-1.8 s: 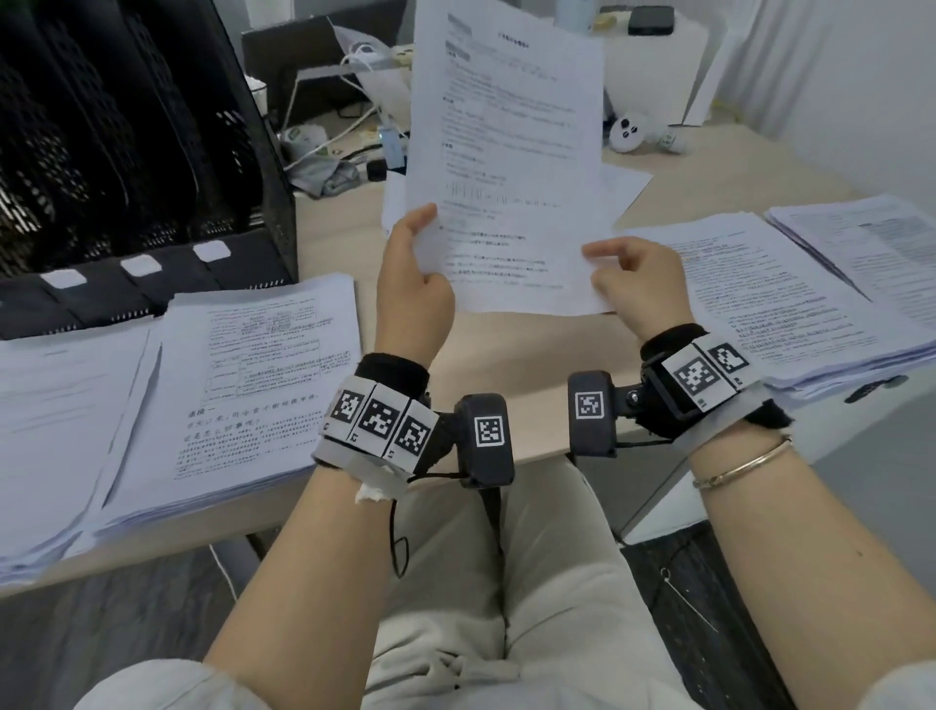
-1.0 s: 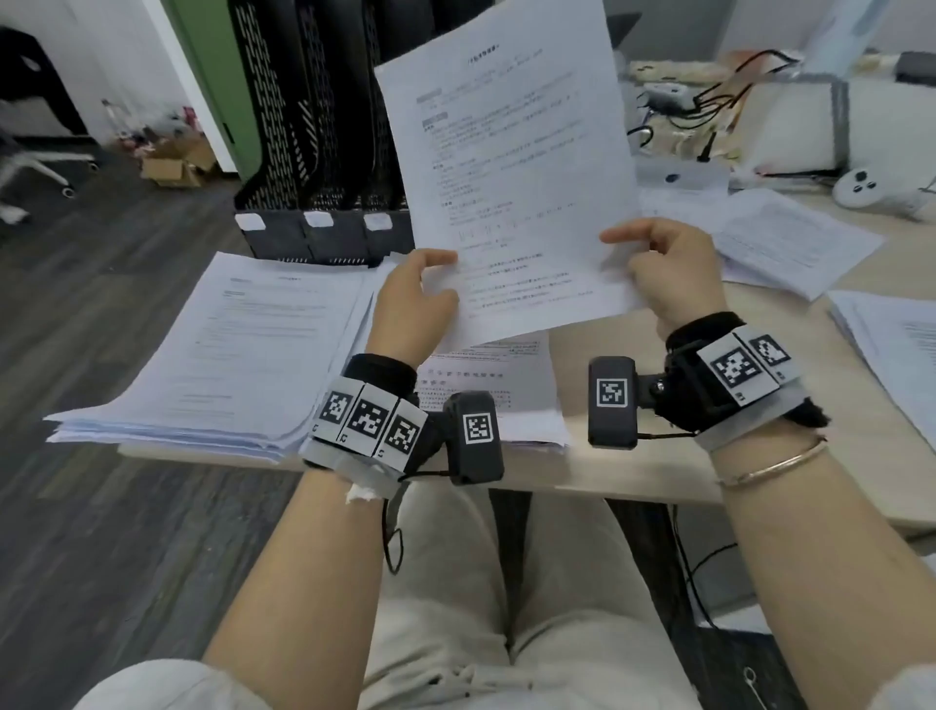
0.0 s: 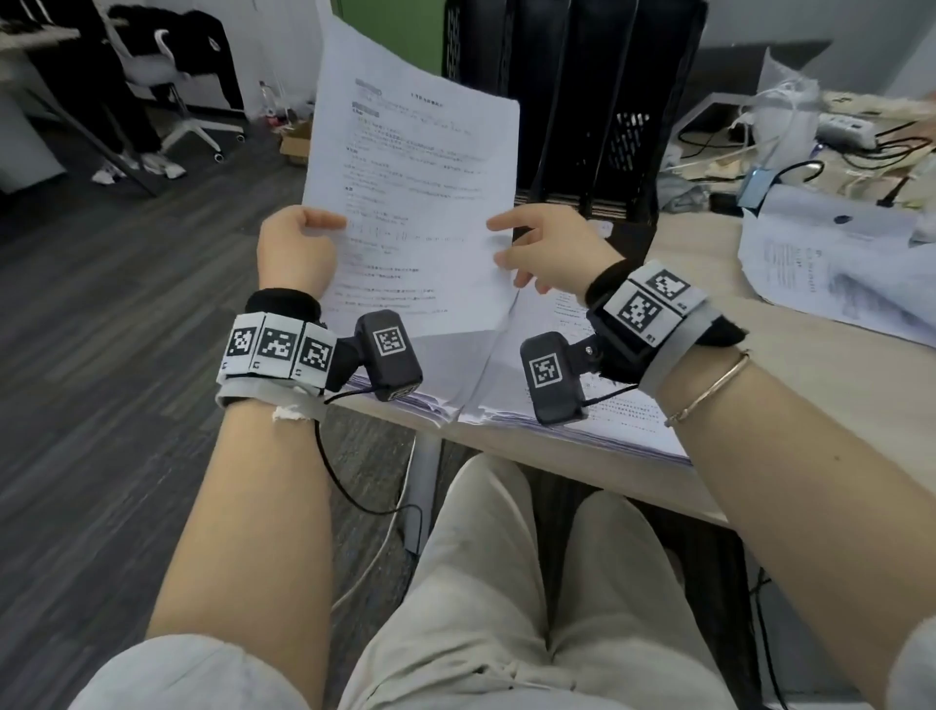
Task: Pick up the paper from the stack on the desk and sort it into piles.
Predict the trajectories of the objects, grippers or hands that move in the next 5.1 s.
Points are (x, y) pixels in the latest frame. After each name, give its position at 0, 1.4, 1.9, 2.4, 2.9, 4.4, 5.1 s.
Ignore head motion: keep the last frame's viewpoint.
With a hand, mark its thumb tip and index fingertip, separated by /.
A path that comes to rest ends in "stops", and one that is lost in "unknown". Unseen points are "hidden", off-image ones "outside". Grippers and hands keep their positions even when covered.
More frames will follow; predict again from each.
printed sheet with shaded headings: (414, 198) (371, 319) stops
printed sheet with dense paragraphs: (885, 278) (885, 278) (885, 278) (885, 278) outside (869, 185) (558, 170)
left hand: (304, 260)/(343, 225) (529, 239)/(531, 240) (743, 264)/(729, 250) (825, 378)/(769, 317) (807, 409)/(763, 322) (668, 290)/(696, 245) (495, 280)/(509, 231)
right hand: (498, 255)/(491, 224) (593, 288)/(590, 283) (803, 304)/(795, 298) (882, 339)/(897, 332) (869, 346)/(893, 350) (814, 324)/(808, 297) (699, 248)/(685, 238)

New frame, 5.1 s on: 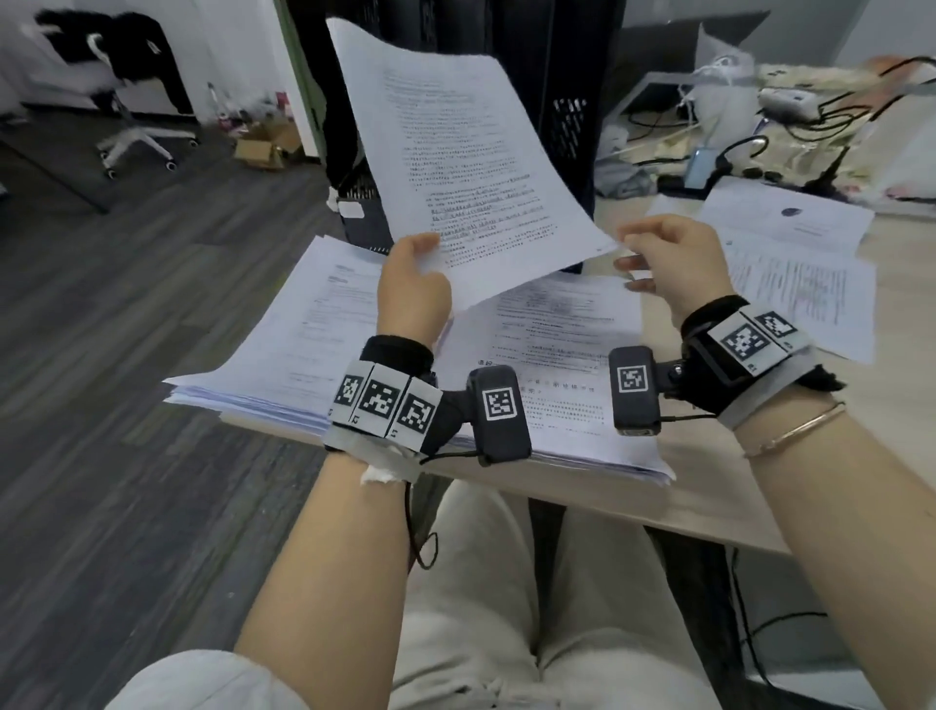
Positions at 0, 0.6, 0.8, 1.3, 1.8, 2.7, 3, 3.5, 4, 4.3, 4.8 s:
printed sheet with dense paragraphs: (461, 173) (405, 131) (483, 128) (757, 165) outside outside outside outside outside stops
left hand: (418, 291)/(432, 236) (422, 268)/(401, 209) (476, 267)/(470, 204) (686, 290)/(705, 231) (889, 351)/(925, 287) outside outside outside outside (902, 343)/(891, 334) (749, 304)/(741, 306)
right hand: (631, 240)/(615, 231) (645, 260)/(627, 250) (684, 269)/(661, 256) (851, 302)/(839, 270) outside outside outside outside outside outside (780, 337)/(798, 333)

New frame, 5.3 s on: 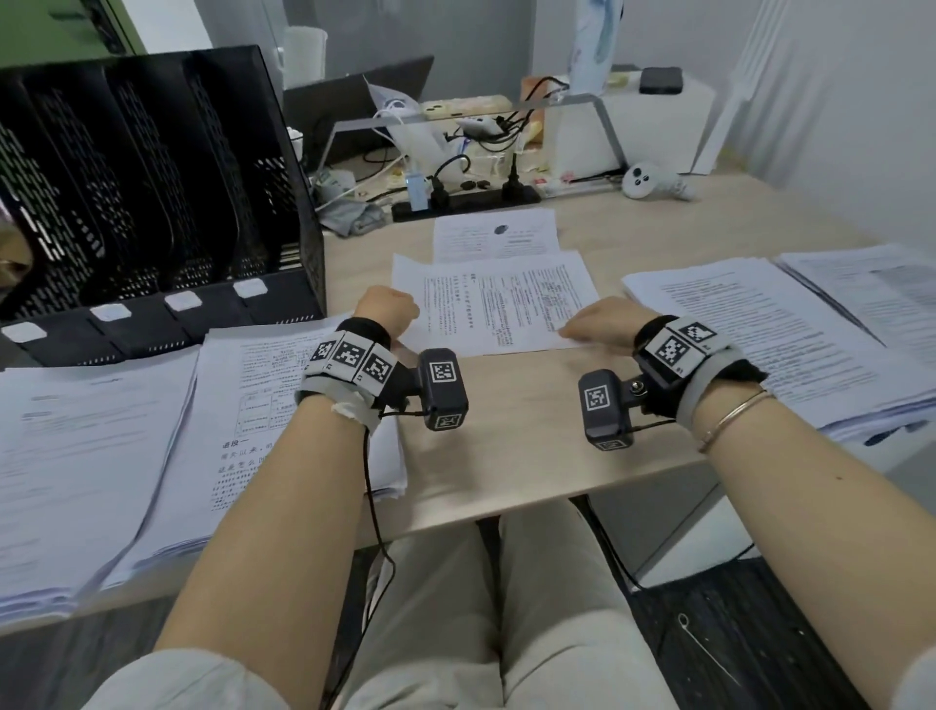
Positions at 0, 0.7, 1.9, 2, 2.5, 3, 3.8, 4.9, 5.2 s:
printed sheet with bold lines: (497, 303) (497, 242) (480, 251) (484, 242) (455, 207) (297, 223) (308, 338) (268, 412) (268, 412)
two-column sheet with dark logo: (496, 236) (496, 236) (496, 236) (496, 236) (496, 236) (496, 236) (496, 236) (499, 288) (501, 295)
left hand: (415, 309)/(424, 308) (447, 252)/(468, 207) (409, 280)/(423, 221) (403, 293)/(414, 246) (298, 301)/(309, 265) (125, 377)/(164, 311) (121, 406)/(140, 385) (413, 312)/(388, 294) (458, 330)/(425, 318)
right hand: (559, 329)/(573, 331) (578, 320)/(564, 303) (524, 281)/(518, 271) (528, 291)/(518, 265) (527, 274)/(495, 239) (378, 278)/(365, 240) (345, 378)/(342, 331) (504, 348)/(514, 342) (547, 338)/(554, 320)

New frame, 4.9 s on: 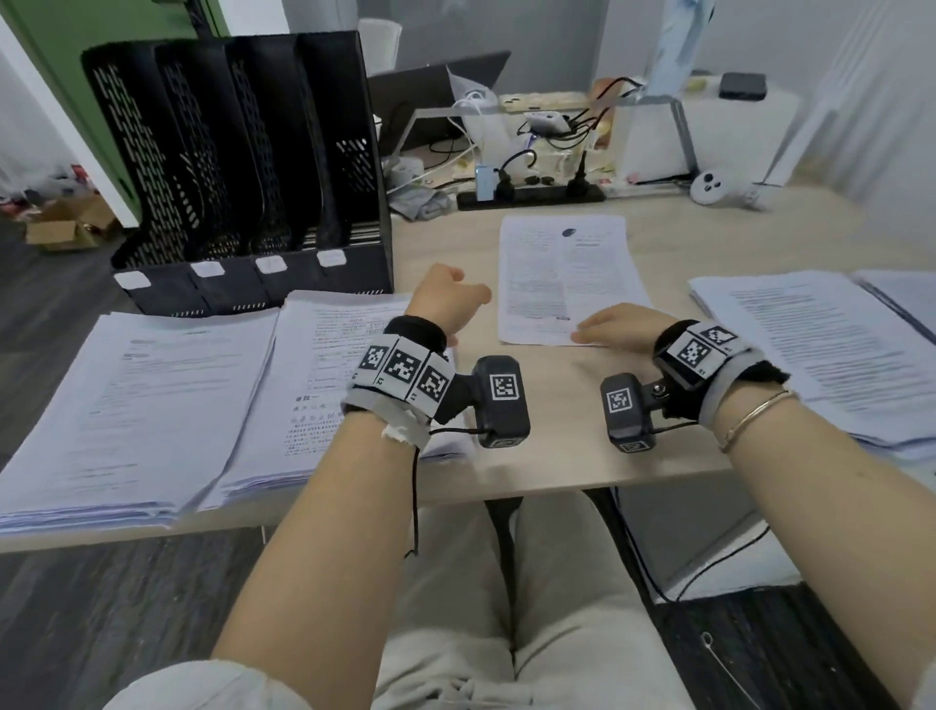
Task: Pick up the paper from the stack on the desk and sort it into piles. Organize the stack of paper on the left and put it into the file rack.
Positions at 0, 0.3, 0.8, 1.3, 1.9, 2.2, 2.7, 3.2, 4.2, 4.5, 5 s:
two-column sheet with dark logo: (567, 278) (577, 284) (583, 266) (565, 149) (603, 166) (612, 137) (647, 194) (621, 200) outside outside outside
left hand: (490, 291)/(464, 273) (528, 314)/(494, 301) (506, 317)/(512, 315) (472, 259)/(479, 241) (520, 57)/(525, 67) (472, 86)/(407, 30) (540, 262)/(565, 236) (566, 274)/(556, 223) (915, 354)/(909, 325) outside/(920, 395) outside
right hand: (570, 336)/(577, 333) (614, 331)/(620, 315) (631, 312)/(632, 292) (640, 228)/(641, 190) (653, 153)/(660, 117) (700, 146)/(691, 172) (730, 203)/(731, 197) (702, 275)/(691, 265) outside outside outside

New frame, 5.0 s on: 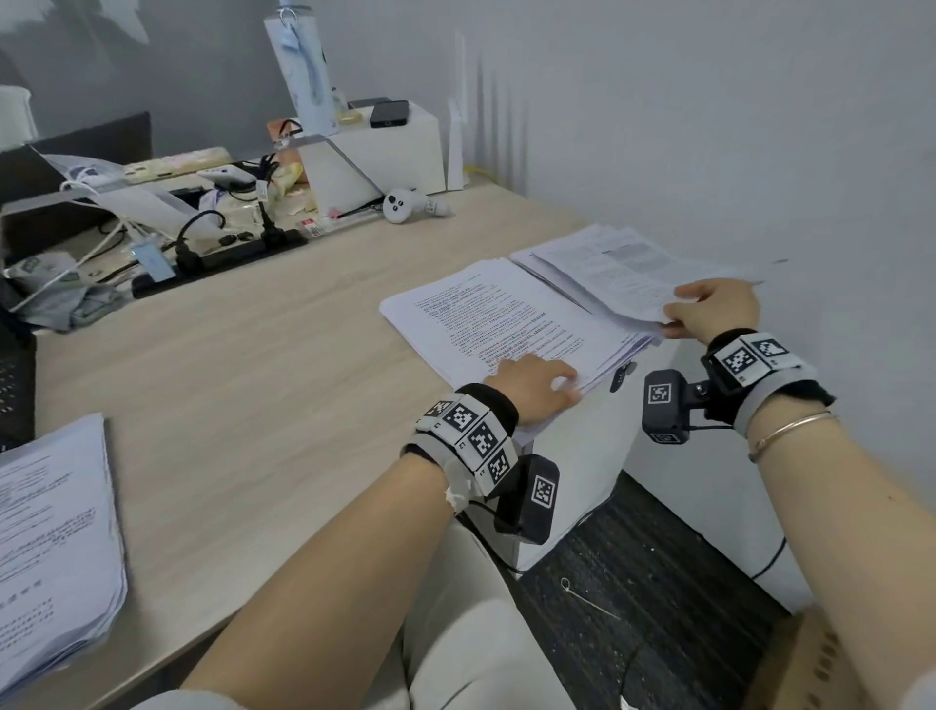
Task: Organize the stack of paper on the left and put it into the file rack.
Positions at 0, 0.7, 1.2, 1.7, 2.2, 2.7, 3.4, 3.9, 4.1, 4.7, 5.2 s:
paper stack with bold lines: (51, 550) (51, 550) (51, 550) (51, 550) (51, 550) (51, 550) (51, 550) (51, 550) (51, 550) (129, 521) (172, 501)
paper stack with dense paragraphs: (505, 329) (500, 325) (473, 312) (413, 291) (405, 278) (401, 269) (412, 266) stops
paper stack with two-column print: (585, 278) (617, 282) (594, 270) (530, 245) (500, 227) (476, 225) (137, 351) stops
left hand: (581, 395)/(573, 380) (563, 426)/(555, 382) (500, 401)/(505, 375) (444, 363)/(442, 337) (436, 347)/(429, 315) (432, 327)/(404, 291) (198, 354)/(205, 359) outside outside outside outside
right hand: (669, 311)/(676, 296) (664, 349)/(653, 329) (618, 348)/(606, 318) (555, 314)/(549, 310) (520, 305)/(518, 273) (491, 283)/(491, 248) (240, 339)/(243, 330) outside outside outside outside

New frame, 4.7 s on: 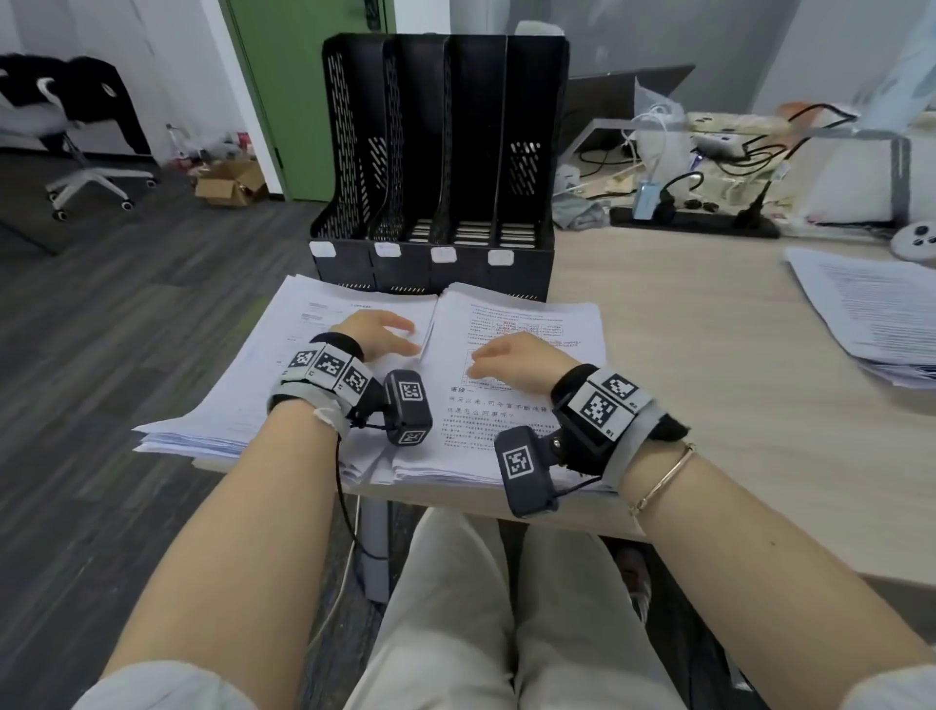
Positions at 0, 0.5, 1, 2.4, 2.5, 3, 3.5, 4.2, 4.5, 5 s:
paper stack with shaded headings: (285, 369) (335, 386) (434, 403) (471, 407) (472, 406) (478, 403) (508, 406) (524, 397) (539, 363) (609, 234)
paper stack with bold lines: (505, 384) (550, 392) (651, 403) (714, 347) (720, 333) (758, 295) (776, 300) stops
left hand: (422, 350)/(413, 329) (490, 402)/(459, 336) (600, 413)/(552, 350) (626, 390)/(570, 352) (628, 395)/(575, 354) (648, 377)/(582, 359) (532, 313)/(512, 309) (445, 371)/(439, 360) (457, 350)/(461, 329) (508, 275)/(508, 267)
right hand: (467, 369)/(468, 360) (522, 387)/(522, 364) (636, 459)/(632, 405) (675, 435)/(670, 368) (681, 415)/(677, 356) (704, 356)/(702, 296) (601, 402)/(595, 345) (551, 443)/(546, 408) (584, 393)/(612, 341) (658, 288)/(658, 272)

